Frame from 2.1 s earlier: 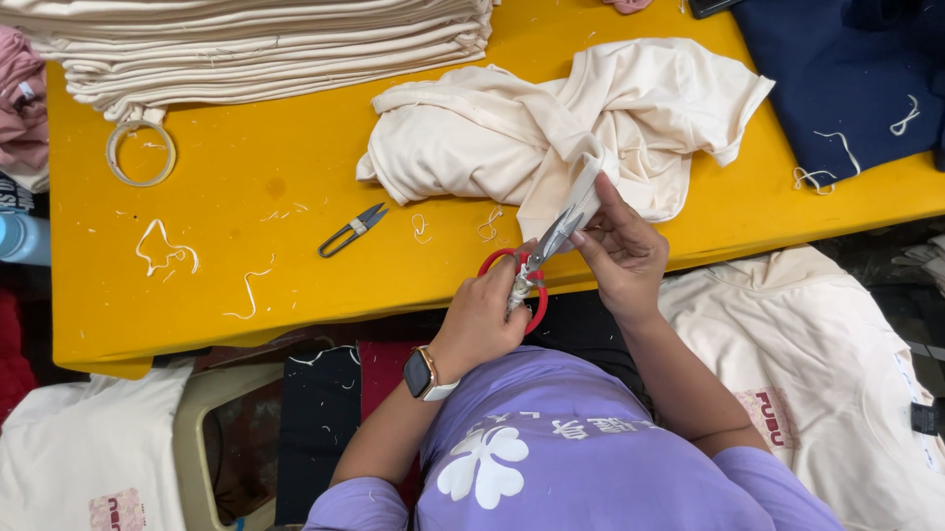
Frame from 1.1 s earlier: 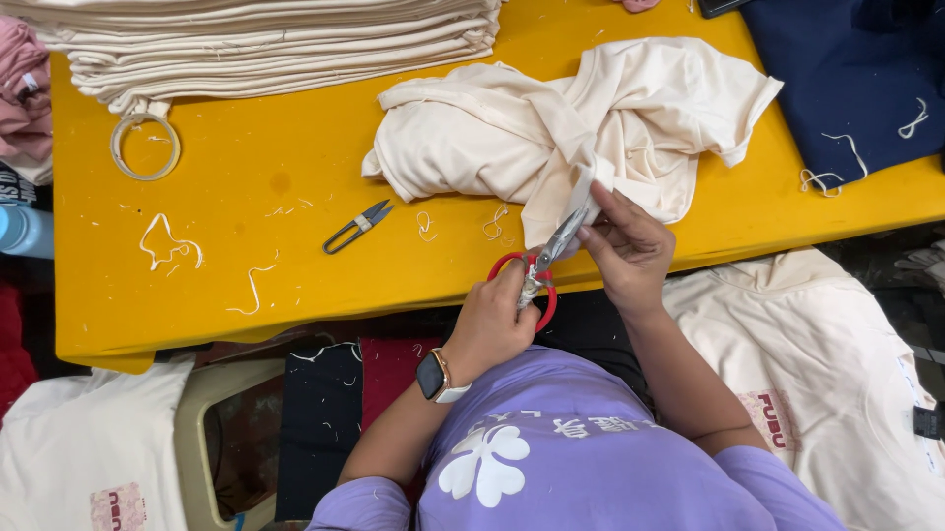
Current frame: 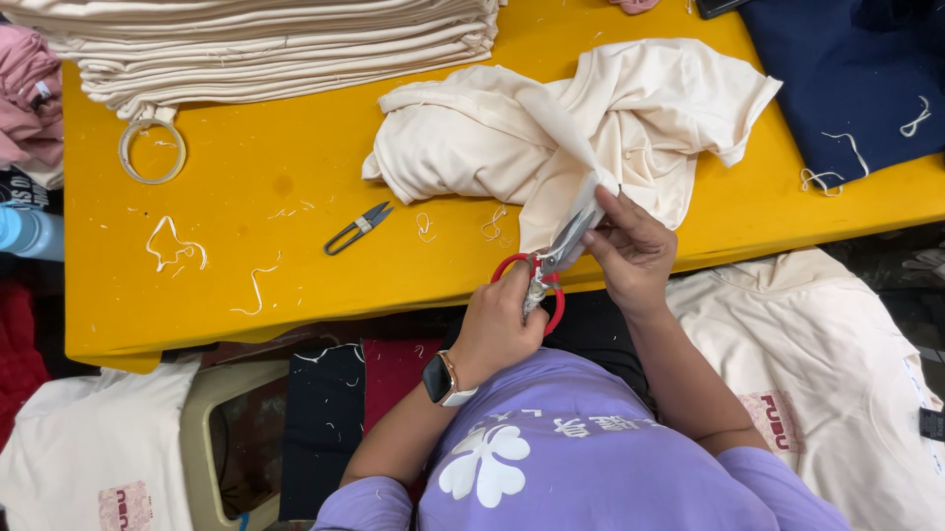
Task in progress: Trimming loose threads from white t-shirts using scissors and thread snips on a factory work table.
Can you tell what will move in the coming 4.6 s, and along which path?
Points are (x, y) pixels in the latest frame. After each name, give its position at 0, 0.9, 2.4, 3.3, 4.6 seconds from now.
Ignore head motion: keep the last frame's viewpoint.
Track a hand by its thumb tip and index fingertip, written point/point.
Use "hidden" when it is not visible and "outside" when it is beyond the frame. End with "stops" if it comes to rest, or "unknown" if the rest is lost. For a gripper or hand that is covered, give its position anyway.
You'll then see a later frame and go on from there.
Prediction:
red-handled scissors: (546, 267) (550, 266) (473, 265) (505, 273) (514, 267)
left hand: (533, 310)/(534, 282) (538, 310)/(539, 293) (508, 285)/(490, 270) (500, 315)/(494, 290) (514, 308)/(507, 282)
right hand: (582, 234)/(606, 192) (584, 239)/(607, 195) (534, 230)/(525, 178) (534, 241)/(555, 187) (540, 239)/(558, 193)

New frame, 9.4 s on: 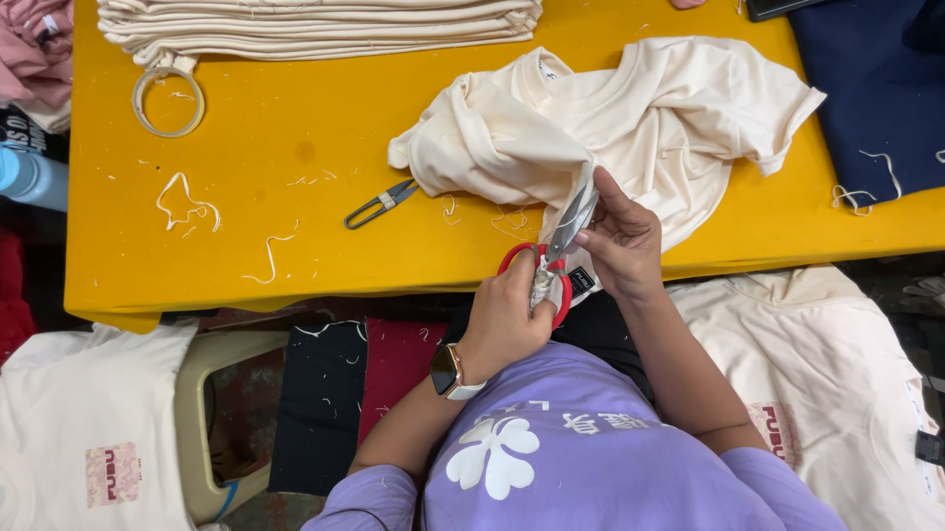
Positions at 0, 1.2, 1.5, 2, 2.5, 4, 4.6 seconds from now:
red-handled scissors: (551, 255) (555, 262) (556, 261) (554, 260) (554, 256) (448, 257) (530, 249)
cream t-shirt: (605, 136) (608, 134) (608, 135) (607, 135) (609, 135) (613, 149) (628, 143)
left hand: (543, 305)/(540, 271) (544, 307)/(545, 275) (549, 306)/(546, 275) (546, 306)/(545, 278) (545, 304)/(547, 273) (496, 294)/(473, 276) (559, 270)/(542, 250)
right hand: (575, 238)/(599, 174) (584, 239)/(614, 180) (583, 237)/(613, 178) (588, 231)/(611, 184) (577, 239)/(604, 177) (588, 172)/(597, 86) (604, 228)/(615, 194)

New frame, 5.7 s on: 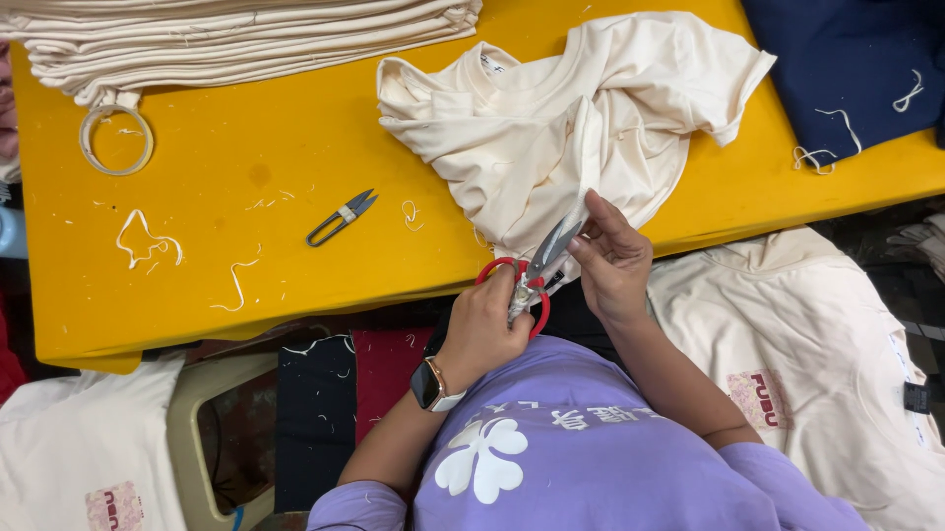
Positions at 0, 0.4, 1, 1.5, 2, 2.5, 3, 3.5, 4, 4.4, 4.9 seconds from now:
red-handled scissors: (530, 276) (530, 273) (530, 269) (522, 272) (524, 266) (527, 266) (529, 266) (532, 265) (536, 257) stops
right hand: (568, 243)/(596, 194) (565, 243)/(595, 195) (573, 229)/(583, 199) (560, 232)/(582, 170) (556, 231)/(585, 170) (565, 230)/(589, 177) (567, 225)/(587, 179) (571, 223)/(591, 178) (561, 229)/(588, 169) (570, 217)/(577, 176) (551, 230)/(574, 163)

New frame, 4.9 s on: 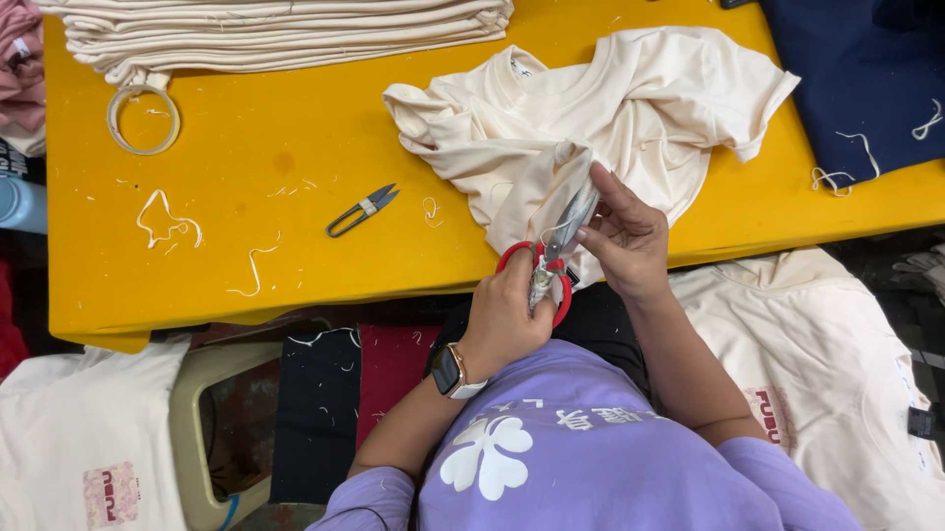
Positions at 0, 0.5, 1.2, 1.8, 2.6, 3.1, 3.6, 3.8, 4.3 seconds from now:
red-handled scissors: (549, 257) (551, 257) (553, 250) (551, 246) (546, 242) (541, 242) (536, 238) (488, 224) (529, 244)
left hand: (544, 299)/(540, 268) (547, 298)/(542, 266) (549, 291)/(544, 260) (551, 289)/(547, 255) (541, 283)/(541, 249) (539, 289)/(534, 256) (538, 276)/(547, 235) (514, 251)/(511, 207) (525, 292)/(521, 253)
right hand: (572, 234)/(599, 169) (579, 229)/(605, 171) (578, 229)/(608, 172) (567, 238)/(604, 172) (566, 238)/(593, 186) (582, 227)/(581, 201) (578, 229)/(574, 203) (572, 233)/(584, 193) (576, 232)/(591, 194)

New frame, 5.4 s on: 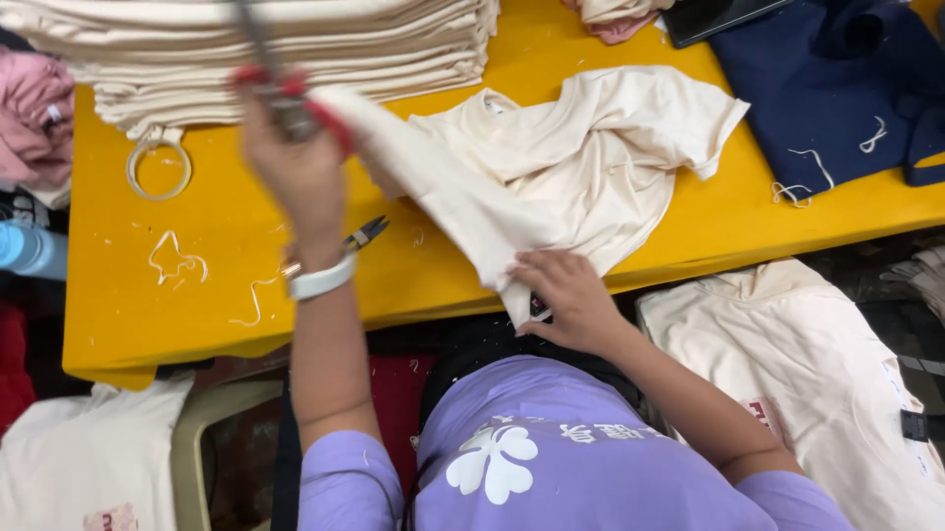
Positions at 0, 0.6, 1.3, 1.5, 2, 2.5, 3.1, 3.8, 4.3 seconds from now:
red-handled scissors: (281, 91) (340, 165) (475, 210) (527, 226) (530, 280) (534, 282) stops
cream t-shirt: (561, 174) (550, 76) (549, 116) (544, 122) (545, 138) stops
left hand: (336, 113)/(301, 77) (382, 156)/(378, 141) (510, 224)/(491, 200) (540, 262)/(530, 234) (524, 316)/(520, 282) (528, 317)/(526, 286) stops
right hand: (522, 316)/(530, 281) outside (570, 226)/(579, 195) (565, 232)/(588, 180) (567, 246)/(594, 191) (575, 248)/(595, 199) (571, 254)/(596, 196) (568, 248)/(590, 196) (574, 244)/(591, 204)

